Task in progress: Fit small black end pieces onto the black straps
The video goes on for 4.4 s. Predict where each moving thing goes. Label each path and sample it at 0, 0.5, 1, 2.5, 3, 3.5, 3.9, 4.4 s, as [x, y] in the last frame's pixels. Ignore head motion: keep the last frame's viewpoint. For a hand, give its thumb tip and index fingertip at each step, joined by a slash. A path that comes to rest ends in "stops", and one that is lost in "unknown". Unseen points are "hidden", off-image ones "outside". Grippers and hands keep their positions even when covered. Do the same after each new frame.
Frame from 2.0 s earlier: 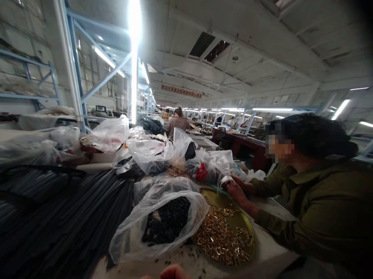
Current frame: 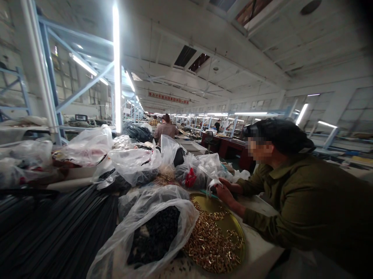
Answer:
right hand: [213, 186]/[213, 189] [208, 185]/[204, 185] outside outside outside outside outside outside

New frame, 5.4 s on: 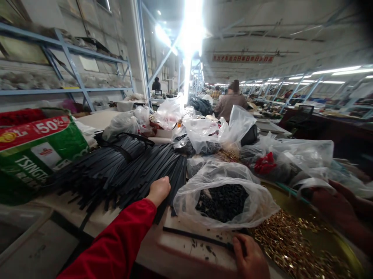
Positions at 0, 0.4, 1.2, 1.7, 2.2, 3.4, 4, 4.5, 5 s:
black strap: hidden [197, 221] [199, 237] [195, 232] [205, 235] [179, 226] [201, 238] [203, 224] [209, 226]
small black end piece: hidden hidden hidden hidden hidden hidden hidden [225, 211] [218, 224]
left hand: [170, 182]/[170, 184] [198, 256]/[202, 248] [204, 233]/[198, 236] [200, 229]/[197, 228] [183, 240]/[179, 246] [196, 200]/[196, 207] [215, 231]/[218, 227] [208, 224]/[212, 223] [214, 226]/[218, 230]
right hand: [235, 241]/[236, 238] outside/[201, 267] [228, 208]/[227, 206] [223, 204]/[224, 201] [246, 220]/[247, 226] [233, 226]/[230, 225] [226, 210]/[227, 209] [227, 209]/[228, 211] [221, 225]/[221, 226]

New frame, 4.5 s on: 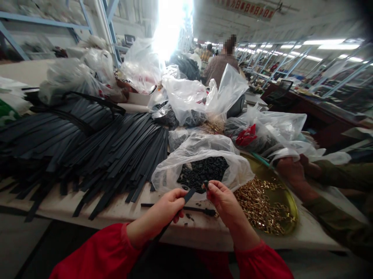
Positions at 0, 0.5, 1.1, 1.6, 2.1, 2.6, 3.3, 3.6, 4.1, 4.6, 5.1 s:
black strap: [182, 202] [189, 203] [187, 203] [187, 208] [191, 215] [190, 214] [202, 223] [202, 223] [201, 217] [197, 216] [195, 209]
small black end piece: [206, 185] [198, 200] [196, 202] [197, 208] [198, 209] [196, 213] [193, 226] [194, 224] hidden hidden hidden
small gold metal ring: hidden hidden hidden hidden hidden hidden hidden hidden hidden [231, 200] [202, 214]
left hand: [188, 201]/[192, 199] [194, 204]/[198, 206] [191, 205]/[189, 210] [194, 208]/[189, 212] [195, 208]/[188, 221] [191, 214]/[190, 221] [196, 232]/[190, 240] [198, 225]/[195, 213] [199, 220]/[194, 229] [204, 224]/[199, 230] [201, 217]/[197, 222]
right hand: [209, 184]/[208, 184] [201, 202]/[201, 201] [196, 207]/[197, 207] [198, 211]/[196, 209] [201, 210]/[198, 208] [199, 214]/[197, 213] [201, 230]/[199, 220] [197, 231]/[195, 222] [238, 195]/[232, 196] [237, 200]/[234, 201] [202, 216]/[200, 216]

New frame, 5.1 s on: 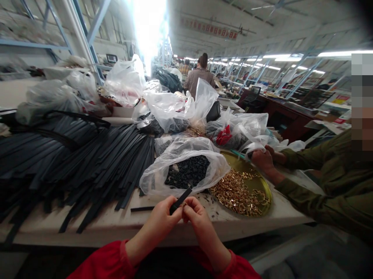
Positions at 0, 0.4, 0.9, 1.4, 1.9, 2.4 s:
black strap: [178, 201] [172, 197] [175, 203] [180, 214] [179, 215] [182, 223]
small gold metal ring: [184, 205] [178, 211] [186, 204] [174, 216] [174, 218] [174, 223]
left hand: [183, 207]/[181, 212] [177, 205]/[174, 209] [174, 210]/[172, 221] [177, 221]/[176, 225] [179, 218]/[174, 226] [178, 227]/[171, 233]
right hand: [183, 206]/[183, 207] [180, 215]/[179, 216] [188, 206]/[189, 203] [177, 218]/[178, 220] [180, 214]/[179, 219] [176, 227]/[179, 228]

